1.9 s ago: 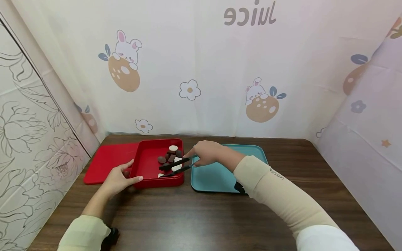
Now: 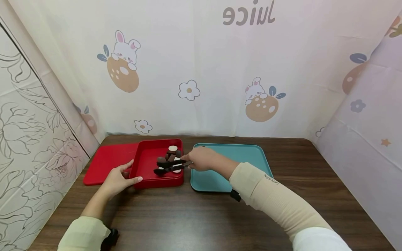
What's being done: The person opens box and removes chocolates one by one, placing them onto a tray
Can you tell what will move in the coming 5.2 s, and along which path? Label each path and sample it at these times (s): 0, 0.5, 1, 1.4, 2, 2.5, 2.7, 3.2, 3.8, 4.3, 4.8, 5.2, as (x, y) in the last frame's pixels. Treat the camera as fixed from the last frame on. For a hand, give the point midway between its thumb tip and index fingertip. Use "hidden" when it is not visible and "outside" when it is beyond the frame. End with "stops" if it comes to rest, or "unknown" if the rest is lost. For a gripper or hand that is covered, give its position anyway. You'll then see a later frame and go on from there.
black and teal tongs: (179, 165) (179, 161) (185, 158) (194, 154) (213, 153) (223, 160) (224, 161) (224, 161) (223, 158) (217, 157) (207, 156) (199, 158)
white heart-shaped chocolate: (161, 168) (160, 164) (164, 160) (173, 155) (191, 153) (202, 159) (204, 160) stops
right hand: (190, 165) (190, 162) (197, 158) (208, 155) (226, 155) (235, 161) (237, 162) (236, 162) (236, 160) (230, 159) (221, 157) (211, 158)

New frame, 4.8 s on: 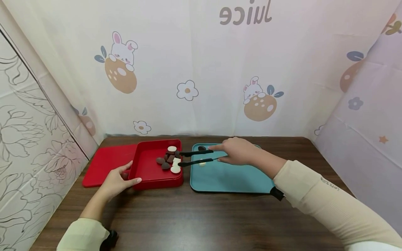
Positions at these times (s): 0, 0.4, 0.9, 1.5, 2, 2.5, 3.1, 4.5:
black and teal tongs: (205, 156) (198, 158) (189, 158) (185, 159) (182, 160) (181, 161) (181, 160) (196, 154)
chunky dark chocolate: (166, 166) (166, 166) (166, 166) (166, 166) (166, 166) (164, 166) (163, 165) (174, 153)
right hand: (219, 157) (210, 158) (202, 158) (196, 158) (192, 160) (191, 160) (191, 160) (212, 155)

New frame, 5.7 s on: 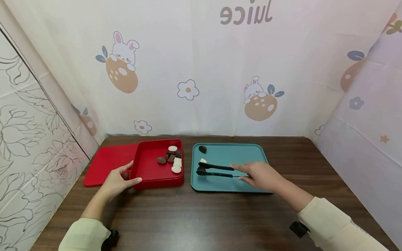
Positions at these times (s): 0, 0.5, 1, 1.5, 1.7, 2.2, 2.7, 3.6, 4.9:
black and teal tongs: (225, 172) (228, 179) (228, 179) (227, 176) (226, 173) (221, 164) (211, 158) (188, 154) (175, 156)
chunky dark chocolate: (202, 169) (204, 177) stops
right hand: (242, 174) (243, 181) (243, 181) (242, 178) (241, 176) (237, 167) (227, 160) (201, 155) (185, 154)

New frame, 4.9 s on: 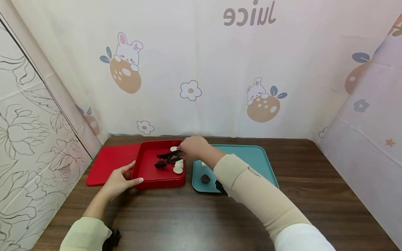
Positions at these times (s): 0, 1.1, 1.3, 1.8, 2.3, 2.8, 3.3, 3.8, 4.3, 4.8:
black and teal tongs: (177, 156) (179, 158) (179, 158) (184, 158) (192, 155) (204, 151) (215, 150) (225, 152) (234, 153) (238, 155)
oval brown chocolate: (161, 162) (161, 163) (161, 163) (163, 161) (170, 156) (181, 151) (193, 148) (203, 147) (213, 145) (218, 147)
right hand: (186, 155) (189, 158) (190, 159) (195, 159) (205, 156) (218, 153) (229, 152) (240, 154) (249, 157) (252, 160)

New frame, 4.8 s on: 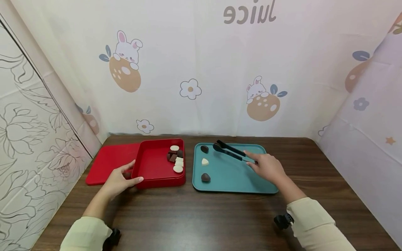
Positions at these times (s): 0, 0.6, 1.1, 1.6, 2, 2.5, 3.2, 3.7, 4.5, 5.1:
black and teal tongs: (238, 154) (241, 156) (241, 157) (241, 154) (237, 151) (226, 156) (206, 160) (195, 160) (188, 162) (185, 164)
right hand: (252, 158) (253, 160) (254, 160) (254, 157) (250, 156) (238, 159) (219, 163) (208, 160) (204, 163) (201, 166)

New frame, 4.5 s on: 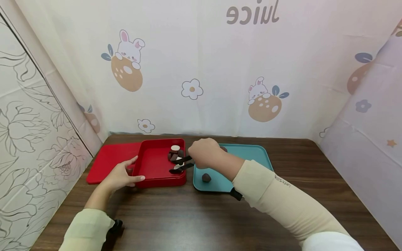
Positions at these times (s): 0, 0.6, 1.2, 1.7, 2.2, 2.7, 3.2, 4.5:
black and teal tongs: (189, 162) (186, 164) (185, 165) (182, 168) (184, 166) (185, 166) (187, 163) (206, 156)
round white chocolate: (178, 167) (178, 168) (177, 169) (176, 170) (174, 170) (173, 169) (171, 166) (184, 154)
right hand: (205, 163) (202, 167) (201, 168) (201, 170) (201, 168) (202, 167) (199, 164) (221, 158)

